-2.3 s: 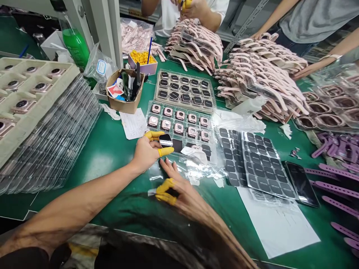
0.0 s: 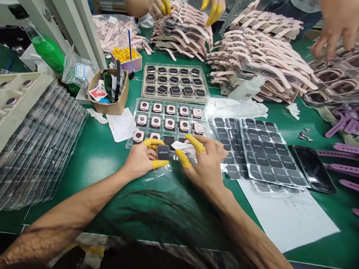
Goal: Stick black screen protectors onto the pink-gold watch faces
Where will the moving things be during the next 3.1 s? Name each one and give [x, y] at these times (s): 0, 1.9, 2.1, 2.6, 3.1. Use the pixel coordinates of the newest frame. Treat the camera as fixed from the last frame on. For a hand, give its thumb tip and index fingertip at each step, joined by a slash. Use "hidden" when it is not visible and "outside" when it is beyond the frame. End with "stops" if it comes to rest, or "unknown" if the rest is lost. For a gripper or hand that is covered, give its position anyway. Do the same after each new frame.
pink-gold watch face: [163, 152] [170, 142] stops
pink-gold watch face: [155, 137] [163, 149] [167, 152] [165, 156] [166, 158]
black screen protector: [163, 152] [170, 142] stops
left hand: [169, 167]/[164, 147] [170, 151]/[163, 144] [171, 153]/[165, 147] [175, 172]/[167, 149] [175, 176]/[167, 152]
right hand: [180, 151]/[183, 139] [173, 156]/[174, 148] [177, 159]/[185, 150] [189, 162]/[194, 152] [171, 170]/[164, 156]

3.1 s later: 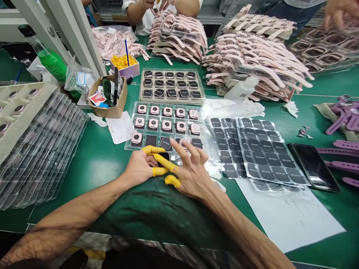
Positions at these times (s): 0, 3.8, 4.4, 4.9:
pink-gold watch face: [163, 158] [131, 129] [166, 159] [165, 162]
left hand: [171, 175]/[164, 152] [145, 139]/[129, 122] [172, 175]/[166, 152] [171, 174]/[167, 155]

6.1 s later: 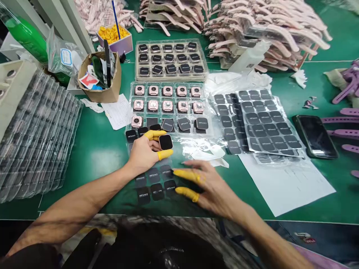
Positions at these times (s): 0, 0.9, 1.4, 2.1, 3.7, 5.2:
pink-gold watch face: [165, 142] [167, 145] [170, 149] [169, 148] [152, 124] [152, 124]
pink-gold watch face: [137, 120] [137, 120] [137, 120] [137, 120] [137, 120] [160, 144]
black screen protector: [171, 188] [177, 146] [170, 148] [169, 147] [152, 124] [152, 124]
left hand: [172, 153]/[165, 135] [173, 156]/[168, 137] [173, 158]/[171, 141] [172, 157]/[170, 141] [133, 119]/[134, 116] [179, 153]/[167, 143]

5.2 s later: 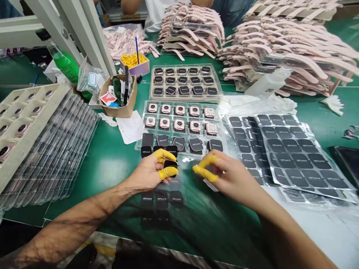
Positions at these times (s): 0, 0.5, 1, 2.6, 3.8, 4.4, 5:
pink-gold watch face: [171, 166] [174, 182] [171, 170] [173, 169] [175, 172] [177, 145] [147, 141]
black screen protector: [163, 219] [163, 219] [163, 219] hidden [176, 173] [177, 145] [147, 141]
left hand: [190, 178]/[177, 164] [178, 199]/[180, 180] [178, 185]/[175, 163] [180, 185]/[176, 162] [181, 187]/[179, 167] [183, 191]/[181, 175] [145, 123]/[151, 121]
right hand: [199, 169]/[200, 174] [165, 151]/[161, 143] unknown

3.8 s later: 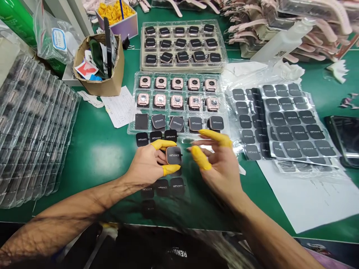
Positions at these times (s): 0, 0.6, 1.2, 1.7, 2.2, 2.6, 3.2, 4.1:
pink-gold watch face: [173, 155] [176, 125] [140, 123] stops
pink-gold watch face: [143, 99] [143, 99] [142, 101] [141, 102] [173, 150] [167, 148] [170, 150] [174, 153]
white wiping cloth: [241, 169] [241, 169] [241, 169] [241, 169] [241, 169] [210, 163] [232, 168] [232, 168]
black screen protector: [174, 155] [176, 125] [140, 123] stops
left hand: [180, 170]/[177, 149] [182, 174]/[179, 158] [136, 102]/[143, 99] [136, 103]/[139, 101] [190, 158]/[178, 140] [185, 165]/[173, 138] [182, 172]/[174, 144] [180, 176]/[176, 145]
right hand: [185, 156]/[189, 140] [167, 124]/[167, 119] [144, 133]/[139, 122] [165, 145]/[161, 134] [179, 161]/[178, 157] [206, 147]/[210, 149] [176, 172]/[168, 151] [181, 168]/[173, 152]

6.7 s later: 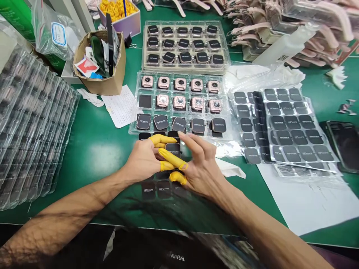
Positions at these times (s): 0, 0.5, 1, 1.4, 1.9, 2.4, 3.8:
pink-gold watch face: [173, 152] [172, 152] [161, 130] [146, 103] [145, 101] stops
pink-gold watch face: [163, 101] [163, 101] [163, 101] [163, 101] [161, 103] [184, 152] [178, 144]
black screen protector: [173, 151] [172, 153] [161, 130] [146, 103] [145, 101] stops
left hand: [181, 169]/[176, 143] [179, 169]/[174, 141] [177, 146]/[166, 117] [156, 104]/[152, 94] [162, 103]/[165, 104] [209, 173]/[194, 154] [189, 165]/[177, 137]

